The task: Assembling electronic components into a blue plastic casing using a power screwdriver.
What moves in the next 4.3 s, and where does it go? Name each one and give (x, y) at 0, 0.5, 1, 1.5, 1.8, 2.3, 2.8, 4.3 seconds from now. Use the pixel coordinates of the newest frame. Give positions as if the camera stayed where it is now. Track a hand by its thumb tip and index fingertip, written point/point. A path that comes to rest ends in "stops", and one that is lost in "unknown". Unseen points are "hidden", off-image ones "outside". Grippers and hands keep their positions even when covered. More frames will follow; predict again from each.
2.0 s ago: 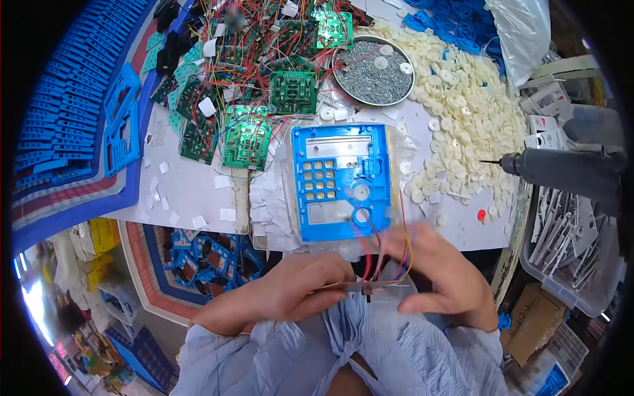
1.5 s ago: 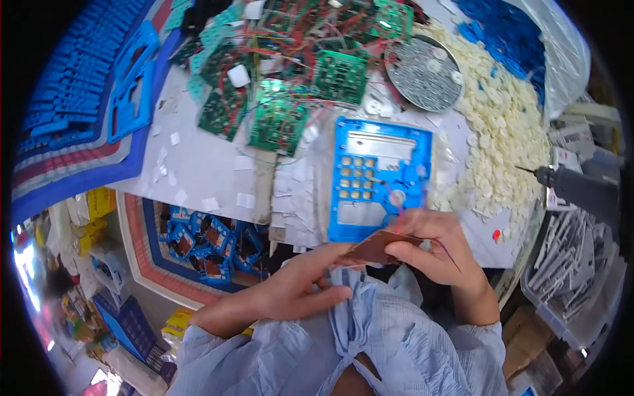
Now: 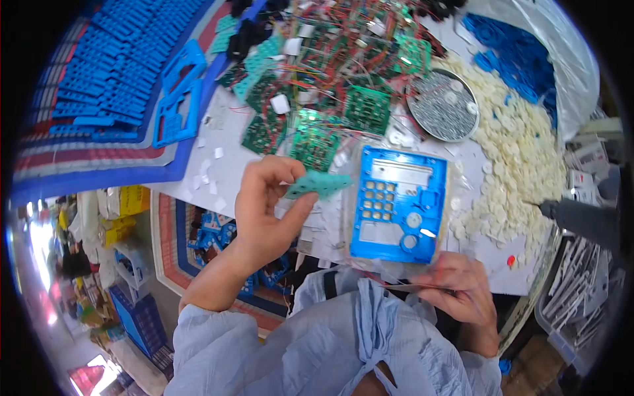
brown-backed circuit board with wires: (406, 287) (406, 289) (412, 292) (411, 281) (402, 226) (392, 215) (390, 211) (383, 200)
teal rubber keypad: (320, 184) (368, 211) (374, 202) (377, 202) (379, 200) (379, 200) (379, 200) hidden
left hand: (307, 195)/(298, 181) (366, 211)/(373, 204) (364, 205)/(360, 179) (362, 262)/(381, 206) (343, 245)/(354, 219) (351, 242)/(359, 225) (348, 235)/(357, 225) (351, 229)/(362, 218)
right hand: (419, 296)/(414, 280) (405, 305)/(400, 285) (409, 308)/(403, 289) (412, 294)/(404, 270) (403, 230)/(398, 212) (398, 221)/(396, 203) (401, 214)/(396, 198) (398, 255)/(389, 220)

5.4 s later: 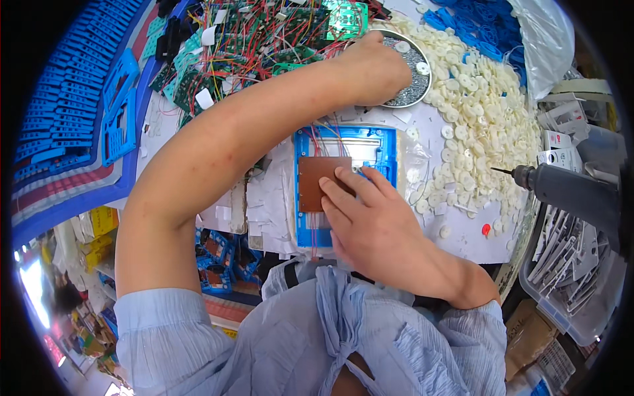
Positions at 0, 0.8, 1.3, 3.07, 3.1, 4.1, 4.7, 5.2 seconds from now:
dark gray power screwdriver: (575, 193) (547, 217) (475, 316) (480, 226) (481, 236) (512, 256) (451, 294) (415, 202)
left hand: (386, 90)/(383, 86) (360, 165)/(354, 161) (329, 245)/(324, 238) (347, 86)/(348, 74) (356, 73)/(358, 67) (363, 106)/(367, 95) (313, 220)/(309, 211) (312, 222)/(307, 206)
right hand: (341, 235)/(329, 204) (533, 249)/(523, 175) (390, 385)/(401, 322) (356, 228)/(372, 190) (348, 228)/(364, 193) (435, 317)/(449, 230) (329, 358)/(335, 278) (262, 224)/(301, 167)

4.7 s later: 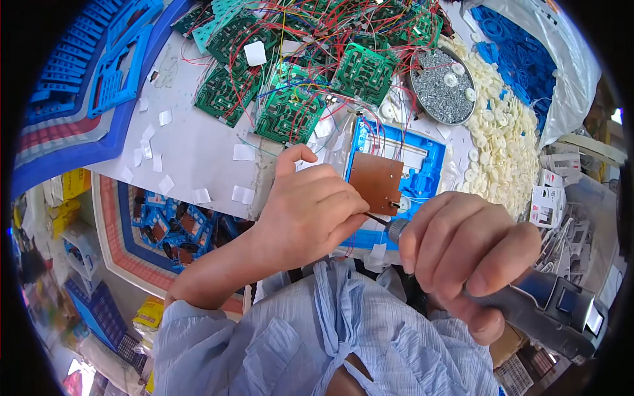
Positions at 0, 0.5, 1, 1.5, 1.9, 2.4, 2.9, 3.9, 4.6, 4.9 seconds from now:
dark gray power screwdriver: (520, 299) (510, 231) (533, 219) (572, 204) stops
left hand: (354, 218)/(357, 209) (345, 218)/(345, 201) (338, 227)/(339, 203) (334, 262)/(328, 259) (288, 195)/(290, 185) (367, 204)/(375, 199) (359, 214)/(363, 208) (355, 210)/(362, 211) stops
right hand: (469, 358)/(480, 291) (433, 241)/(434, 178) (479, 229)/(476, 147) (412, 263)/(433, 250) (391, 245)/(394, 235) (396, 212)/(399, 206) (384, 213)/(388, 208) stops

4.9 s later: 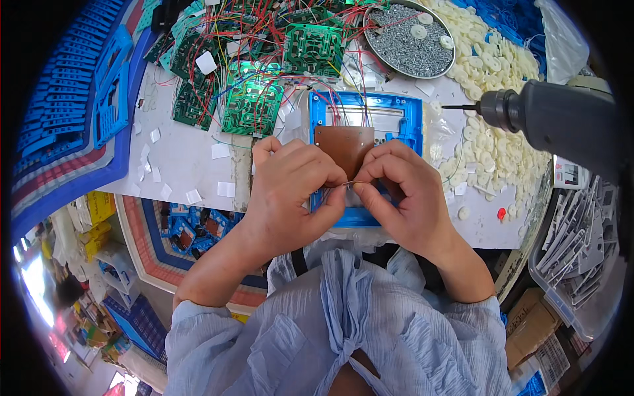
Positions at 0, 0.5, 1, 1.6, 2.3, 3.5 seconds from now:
left hand: (329, 189)/(334, 187) (346, 195)/(346, 193) (345, 190)/(351, 187) (346, 191)/(352, 189) (340, 205)/(356, 173) (313, 213)/(327, 210)
right hand: (364, 189)/(368, 181) (367, 200)/(369, 181) (365, 199)/(369, 190) (363, 197)/(372, 189) (364, 205)/(371, 197) (368, 216)/(368, 204)

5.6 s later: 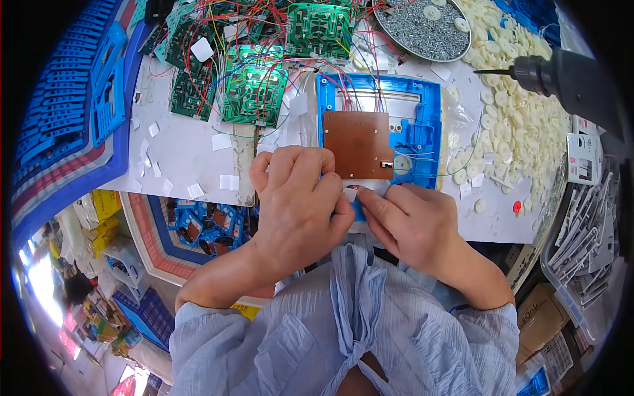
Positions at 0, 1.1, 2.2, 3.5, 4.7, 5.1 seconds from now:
left hand: (334, 197)/(330, 194) (263, 207)/(256, 210) (354, 227)/(365, 213) (322, 219)/(339, 199) (372, 227)/(402, 220) (383, 228)/(398, 217)
right hand: (373, 216)/(365, 194) (370, 238)/(357, 193) (412, 219)/(416, 207) (417, 225)/(413, 212) (419, 216)/(414, 210) (418, 205)/(423, 200)

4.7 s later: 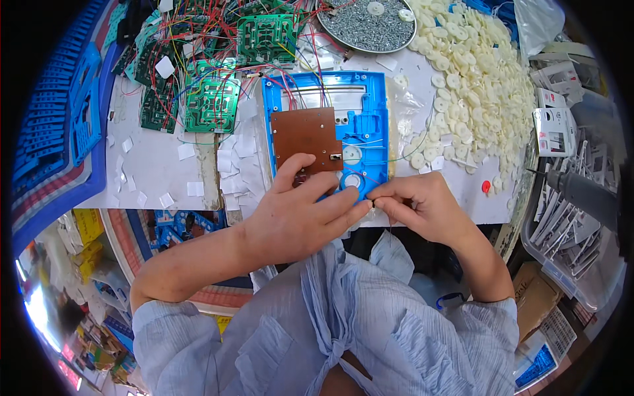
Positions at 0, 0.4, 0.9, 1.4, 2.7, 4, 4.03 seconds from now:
left hand: (334, 219)/(363, 209) (345, 219)/(359, 206) (287, 81)/(267, 75) (316, 99)/(314, 89) (335, 116)/(334, 110) (341, 127)/(335, 122) (341, 131)/(336, 125)
right hand: (381, 205)/(376, 199) (376, 192)/(381, 186) (332, 103)/(330, 95) (336, 159)/(317, 147) (358, 161)/(361, 151) (361, 152)/(364, 144) (361, 153)/(364, 146)

